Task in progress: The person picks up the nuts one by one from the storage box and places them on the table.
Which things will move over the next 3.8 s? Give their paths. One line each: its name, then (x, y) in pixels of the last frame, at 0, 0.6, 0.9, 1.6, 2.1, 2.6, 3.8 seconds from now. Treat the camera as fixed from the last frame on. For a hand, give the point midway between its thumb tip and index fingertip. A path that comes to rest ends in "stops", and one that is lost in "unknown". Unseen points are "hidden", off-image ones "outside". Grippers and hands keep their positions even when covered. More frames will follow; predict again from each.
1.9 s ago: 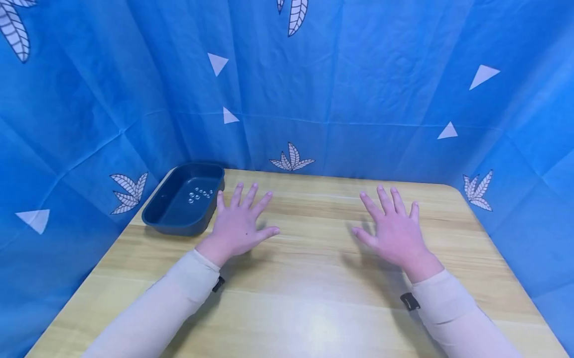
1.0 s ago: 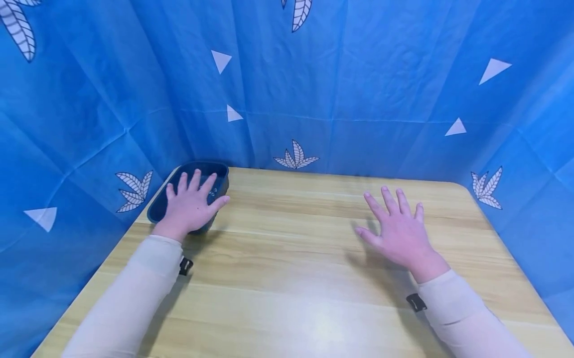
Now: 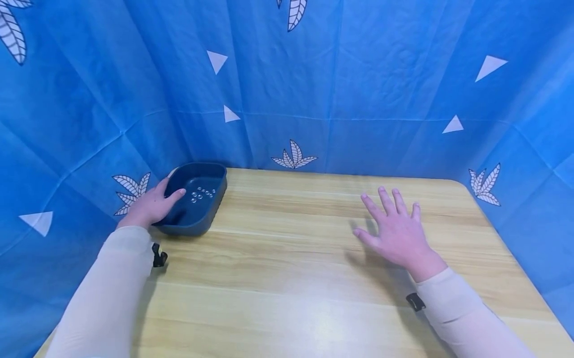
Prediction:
dark blue storage box: (188, 199) (189, 199) (188, 199) (197, 202) (216, 207) (231, 211) (265, 227)
left hand: (169, 182) (160, 183) (157, 182) (168, 190) (188, 196) (203, 199) (237, 210)

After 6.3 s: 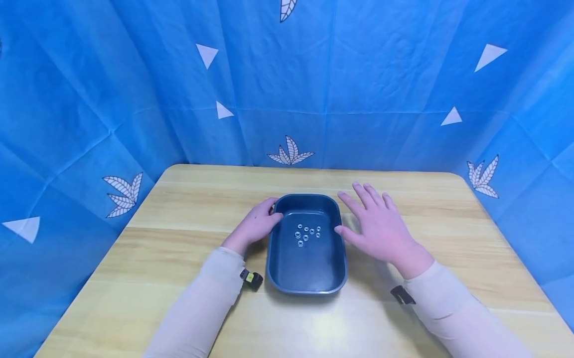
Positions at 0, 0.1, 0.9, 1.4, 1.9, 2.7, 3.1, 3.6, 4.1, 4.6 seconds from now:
right hand: (335, 210) (332, 209) (309, 209) (292, 211) (287, 223) (294, 236) (294, 235) (294, 237) (292, 234) (297, 226)

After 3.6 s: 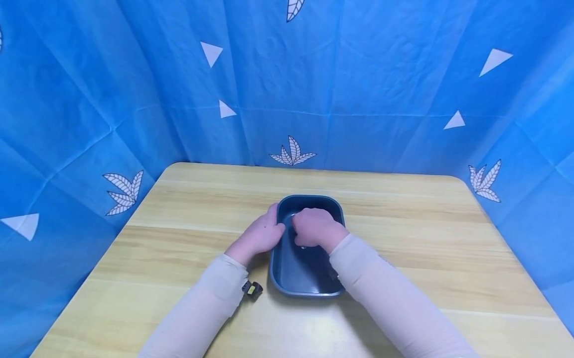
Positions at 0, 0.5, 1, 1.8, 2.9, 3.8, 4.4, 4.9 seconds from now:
small silver hex nut: hidden hidden hidden (326, 214) (353, 218) hidden hidden hidden
right hand: (296, 238) (295, 235) (300, 228) (327, 216) (353, 222) (351, 224) (349, 221) (343, 214)

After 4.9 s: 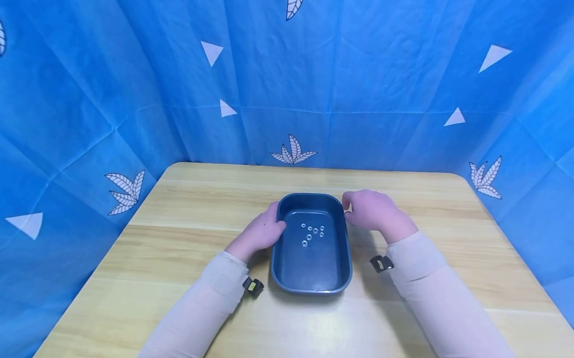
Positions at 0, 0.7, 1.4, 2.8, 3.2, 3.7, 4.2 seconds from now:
right hand: (344, 212) (324, 209) (301, 216) (301, 243) stops

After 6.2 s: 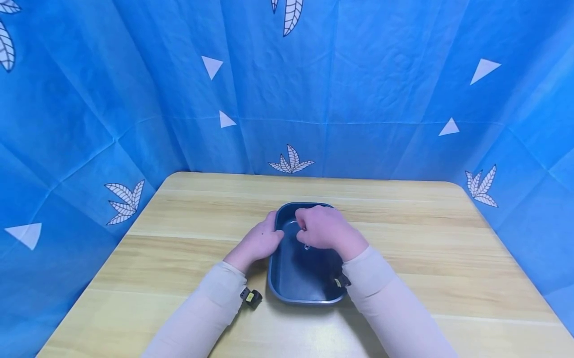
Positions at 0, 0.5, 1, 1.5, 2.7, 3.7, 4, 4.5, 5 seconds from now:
right hand: (300, 233) (304, 230) (314, 225) (327, 221) (353, 220) (359, 227) (360, 229) (364, 231) (365, 232)

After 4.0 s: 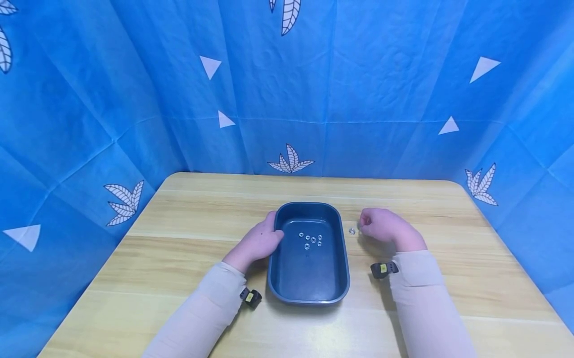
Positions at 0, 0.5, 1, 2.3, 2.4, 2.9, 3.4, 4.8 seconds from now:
right hand: (360, 228) (363, 231) (364, 232) (365, 229) (364, 229) (365, 224) (362, 220) (344, 221)

